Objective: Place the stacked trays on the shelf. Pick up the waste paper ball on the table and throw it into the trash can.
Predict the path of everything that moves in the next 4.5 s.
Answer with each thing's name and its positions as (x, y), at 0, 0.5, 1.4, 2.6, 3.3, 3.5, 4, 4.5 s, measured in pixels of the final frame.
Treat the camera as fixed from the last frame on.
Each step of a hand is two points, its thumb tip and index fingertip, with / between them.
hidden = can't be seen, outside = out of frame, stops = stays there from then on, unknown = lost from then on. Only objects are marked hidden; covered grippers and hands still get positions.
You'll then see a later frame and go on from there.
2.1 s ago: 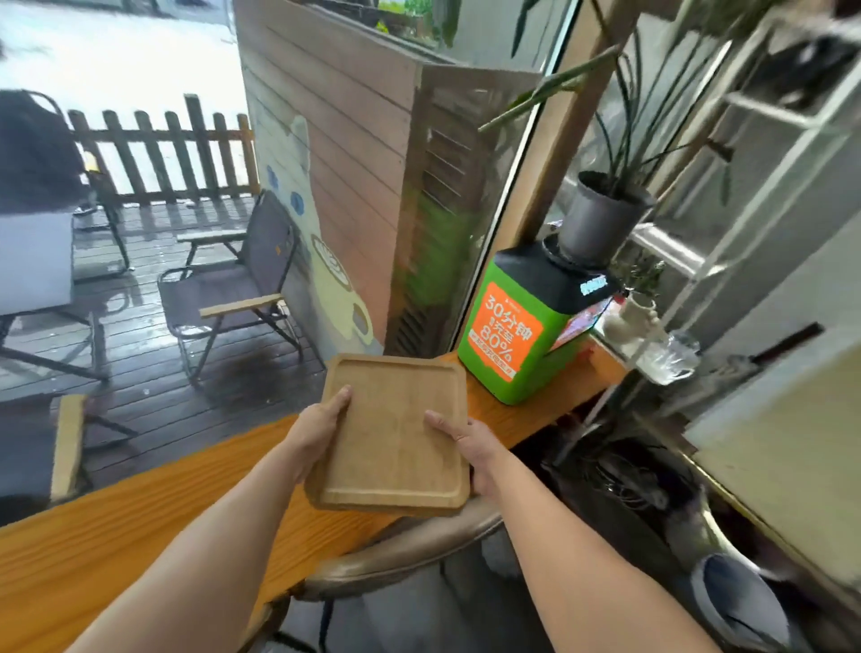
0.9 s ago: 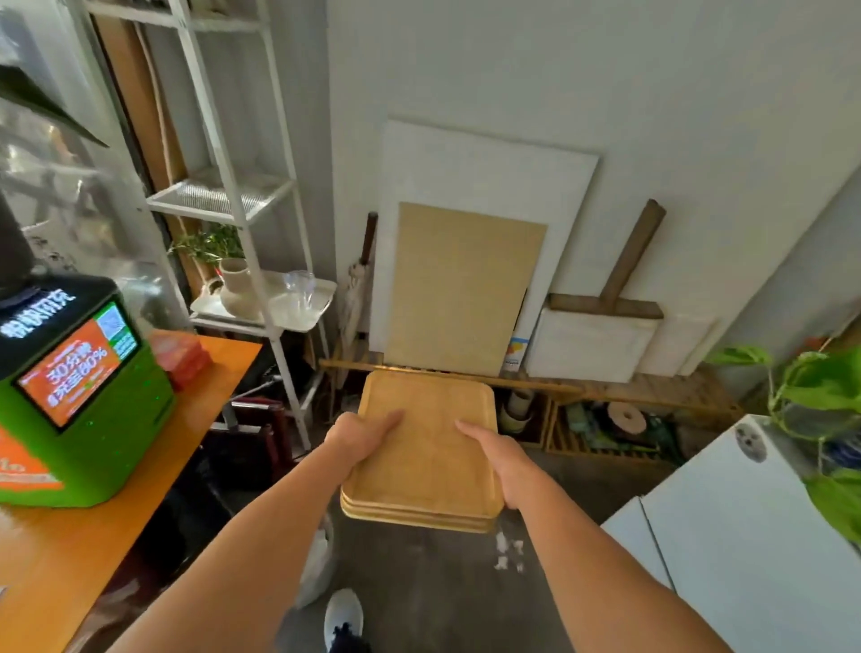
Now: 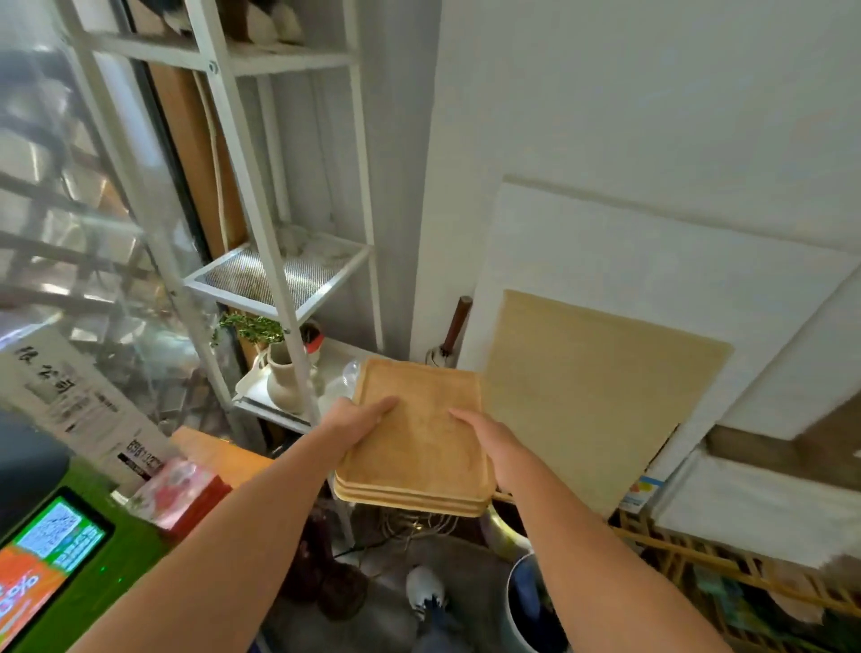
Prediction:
stack of wooden trays: (416, 435) (376, 256) (300, 254) (300, 252) (310, 249) (310, 249) (310, 249) hidden
left hand: (401, 394)/(366, 410) (350, 235)/(336, 261) (262, 264)/(258, 275) (266, 266)/(263, 274) (317, 349)/(308, 355) (264, 503)/(263, 506) outside outside
right hand: (443, 407)/(452, 427) (387, 230)/(393, 249) (300, 236)/(305, 245) (316, 233)/(321, 243) (332, 324)/(343, 329) (307, 469)/(306, 451) outside outside

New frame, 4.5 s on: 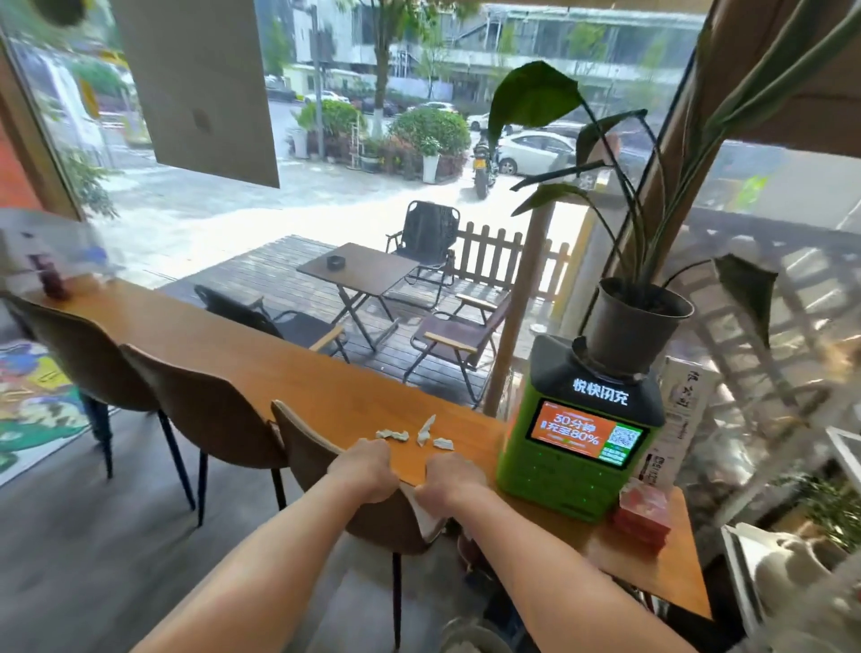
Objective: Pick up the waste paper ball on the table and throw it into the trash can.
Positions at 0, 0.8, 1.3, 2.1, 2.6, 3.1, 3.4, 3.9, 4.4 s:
pointed white paper scrap: (425, 429) (425, 429) (426, 432) hidden hidden hidden hidden (367, 443) (361, 434)
small white paper wad: (443, 443) (443, 443) (443, 443) (434, 459) hidden hidden hidden hidden hidden
left hand: (391, 467)/(386, 464) (407, 410)/(405, 409) (426, 423)/(431, 419) (420, 429)/(427, 433) (399, 410)/(413, 417) (361, 410)/(362, 416) (384, 430)/(384, 419) (370, 426)/(369, 426) (359, 420)/(368, 413)
right hand: (422, 483)/(429, 479) (442, 430)/(442, 434) (440, 437)/(447, 440) (437, 454)/(436, 458) (435, 455)/(426, 451) (392, 430)/(392, 433) (393, 432)/(397, 431) (398, 433)/(401, 435) (405, 435)/(399, 431)

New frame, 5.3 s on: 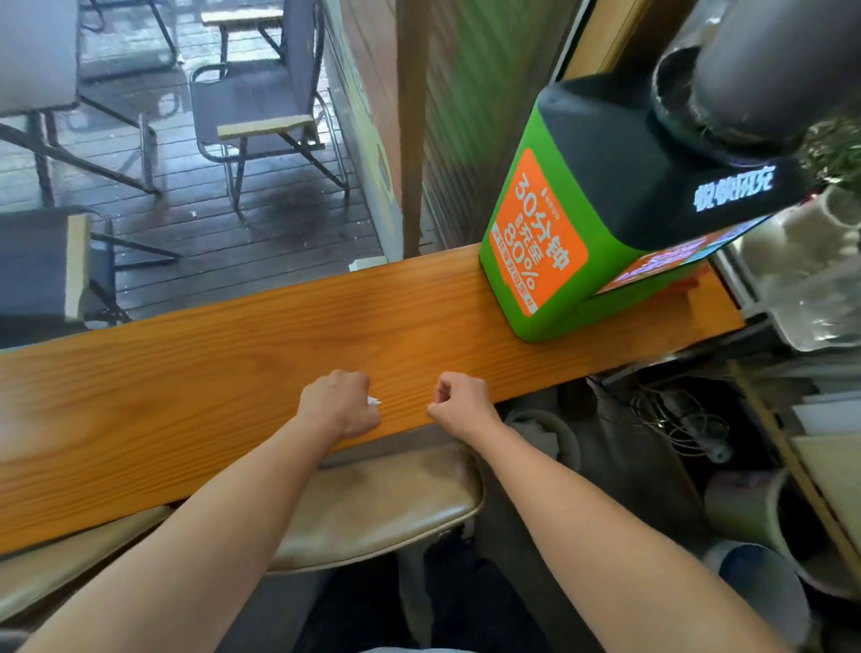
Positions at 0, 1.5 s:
left hand: (364, 407)/(362, 403) (539, 454)/(538, 445)
right hand: (436, 408)/(438, 408) (542, 470)/(549, 464)

